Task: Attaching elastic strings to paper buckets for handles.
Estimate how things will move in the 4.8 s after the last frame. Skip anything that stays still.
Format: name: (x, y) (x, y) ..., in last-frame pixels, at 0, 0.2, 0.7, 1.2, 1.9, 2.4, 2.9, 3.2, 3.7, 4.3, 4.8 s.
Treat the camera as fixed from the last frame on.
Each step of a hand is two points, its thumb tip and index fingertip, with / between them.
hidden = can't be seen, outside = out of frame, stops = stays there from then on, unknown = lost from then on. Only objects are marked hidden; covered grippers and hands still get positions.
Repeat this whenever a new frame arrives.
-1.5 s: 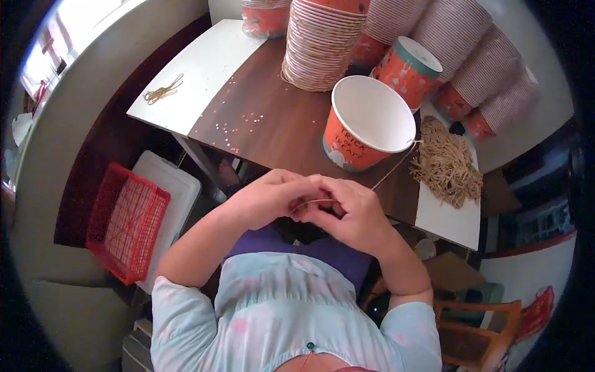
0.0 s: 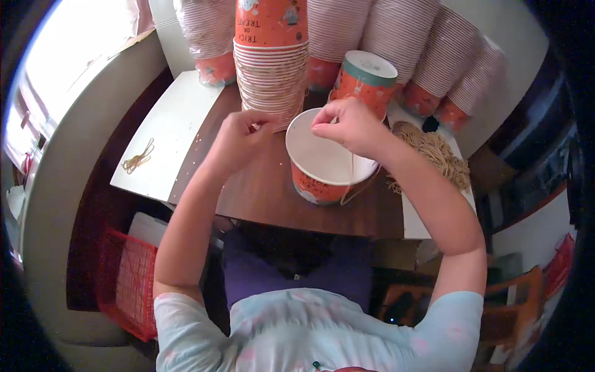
orange Halloween paper bucket: (329, 160) (328, 161) (327, 161) (328, 161) (330, 155) (323, 166) (324, 172) (327, 172) (306, 171) (266, 167) (264, 167)
tan elastic string: (351, 167) (353, 166) (352, 167) (354, 168) (299, 185) (317, 192) (308, 197) (296, 196) (296, 212) (271, 206) (276, 209)
left hand: (277, 128)/(280, 123) (280, 128)/(285, 123) (285, 131)/(290, 125) (289, 134)/(297, 127) (277, 187)/(282, 192) (302, 195)/(307, 191) (296, 211)/(298, 205) (296, 213)/(294, 205) (293, 219)/(289, 218) (276, 216)/(271, 213) (277, 220)/(273, 214)
right hand: (317, 131)/(319, 131) (308, 133)/(311, 134) (306, 129)/(310, 131) (301, 130)/(303, 131) (324, 202)/(319, 170) (336, 205)/(335, 196) (330, 199)/(332, 192) (316, 215)/(320, 210) (309, 224)/(313, 222) (292, 206)/(284, 207) (293, 209)/(281, 211)

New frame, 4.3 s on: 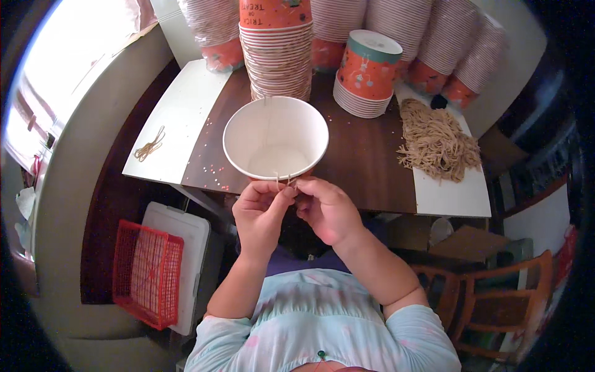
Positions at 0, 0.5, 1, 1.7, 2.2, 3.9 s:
left hand: (288, 188)/(283, 186) (289, 194)/(286, 187) (289, 195)/(284, 186) (282, 192)/(281, 189) (273, 189)/(274, 186) (272, 183)/(277, 173)

